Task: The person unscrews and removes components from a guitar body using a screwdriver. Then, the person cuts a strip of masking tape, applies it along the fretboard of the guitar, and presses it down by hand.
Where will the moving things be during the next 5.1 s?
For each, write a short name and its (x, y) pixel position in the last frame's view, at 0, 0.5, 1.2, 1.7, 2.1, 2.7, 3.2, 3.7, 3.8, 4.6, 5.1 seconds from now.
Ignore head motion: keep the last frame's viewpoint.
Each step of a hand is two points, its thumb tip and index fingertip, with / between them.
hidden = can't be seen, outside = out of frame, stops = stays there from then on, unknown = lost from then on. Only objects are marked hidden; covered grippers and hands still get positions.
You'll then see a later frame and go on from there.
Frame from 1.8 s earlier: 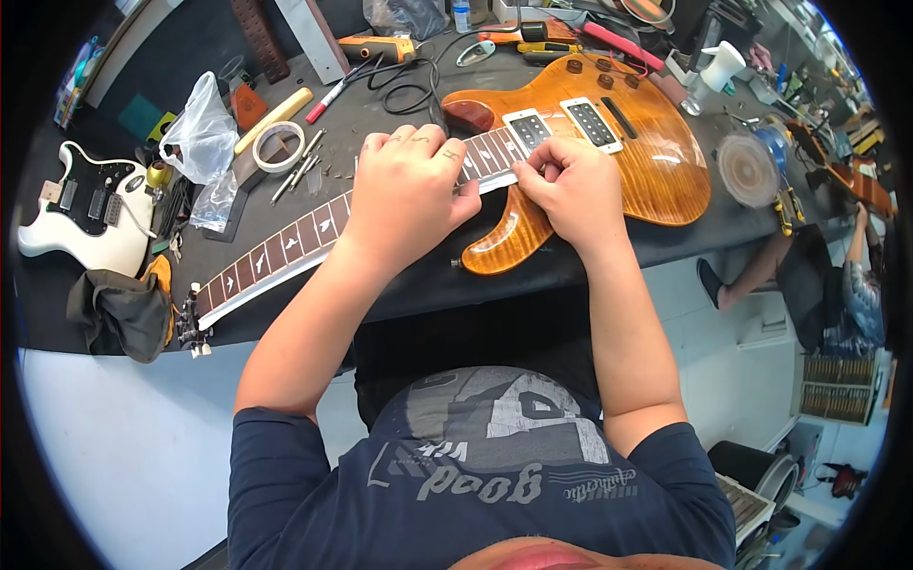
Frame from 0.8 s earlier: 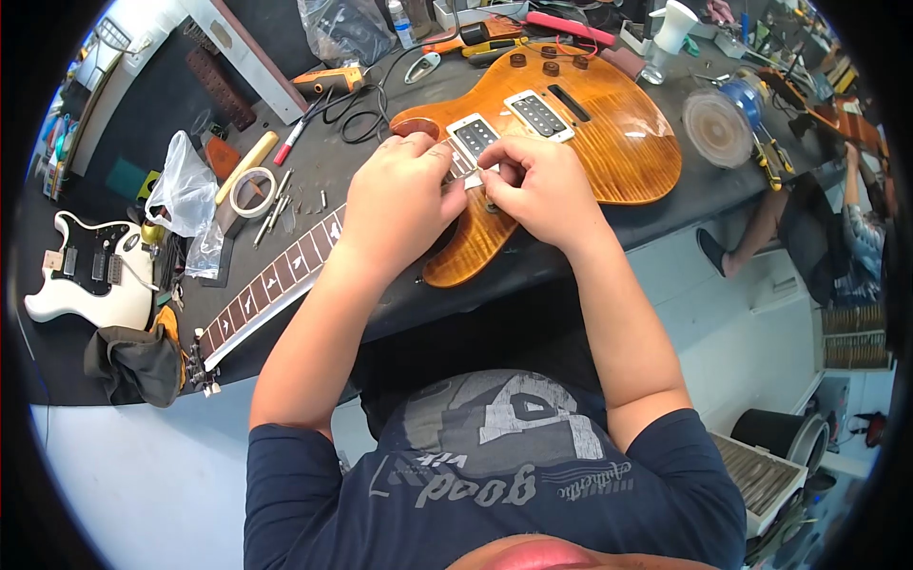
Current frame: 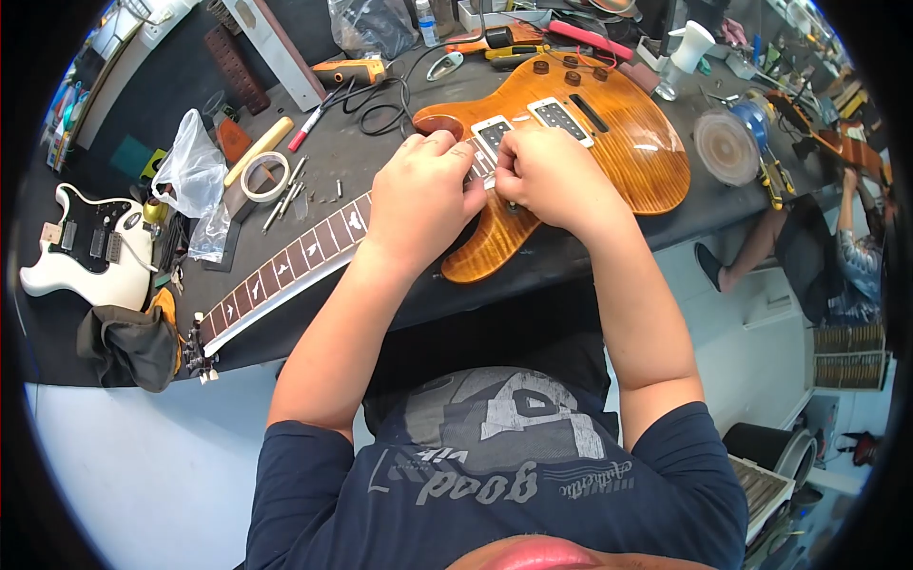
left hand: (473, 179)/(464, 166) (484, 174)/(469, 160) (493, 168)/(478, 159) (511, 217)/(505, 183) (517, 215)/(496, 178) (513, 218)/(479, 186) (493, 220)/(468, 198) (478, 180)/(476, 174) stops
right hand: (506, 177)/(513, 172) (506, 171)/(513, 168) (545, 156)/(543, 157) (540, 159)/(536, 159) (539, 161)/(537, 159) (530, 168)/(529, 167) stops

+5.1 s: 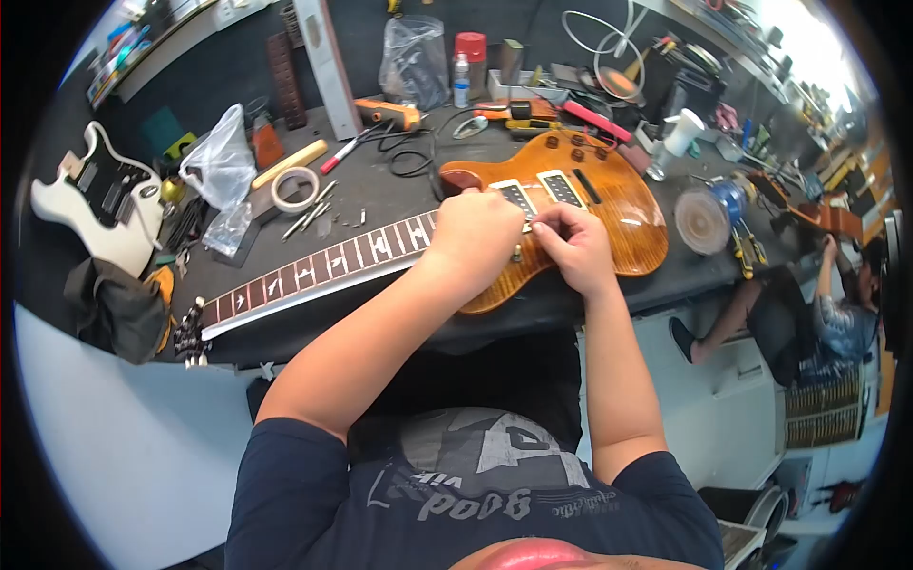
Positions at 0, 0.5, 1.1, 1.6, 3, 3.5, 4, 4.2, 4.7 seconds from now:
yellow and black screwdriver: (740, 251) (740, 251) (740, 251) (740, 251) (743, 242) (813, 277) (542, 158) (519, 170) (514, 169)
left hand: (494, 231)/(491, 225) (501, 230)/(497, 226) (503, 231)/(498, 223) (496, 234)/(493, 224) (500, 232)/(500, 223) (488, 227)/(490, 219) (465, 224)/(457, 209) stops
right hand: (534, 228)/(533, 226) (533, 226)/(534, 229) (533, 226)/(533, 226) (733, 258)/(729, 261) (733, 255)/(747, 253) (836, 288)/(833, 279) (571, 118)/(586, 71) (542, 129)/(547, 91) (522, 135)/(535, 89)

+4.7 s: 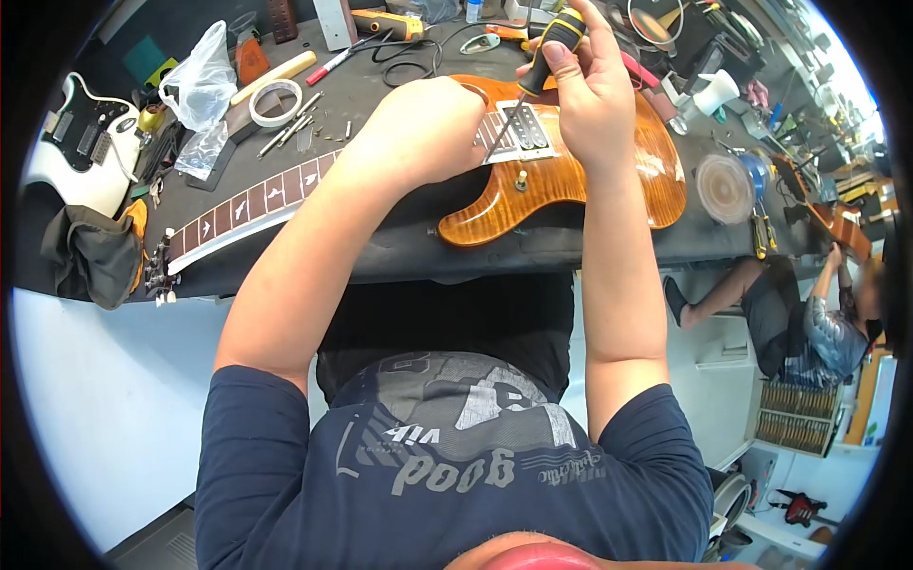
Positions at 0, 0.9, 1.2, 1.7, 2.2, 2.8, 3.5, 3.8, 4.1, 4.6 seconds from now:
yellow and black screwdriver: (534, 80) (524, 82) (523, 82) (622, 101) (753, 249) (752, 237) (761, 230) stops
left hand: (465, 147)/(463, 124) (473, 144)/(461, 130) (474, 146)/(461, 133) (476, 150)/(461, 131) stops
right hand: (546, 44)/(567, 0) (537, 40)/outside (536, 40)/outside (698, 62)/(703, 31) (789, 250)/(802, 233) (768, 223)/(772, 232) (646, 178)/(649, 168) (521, 156)/(523, 144) (514, 152)/(518, 135) (513, 160)/(504, 149)

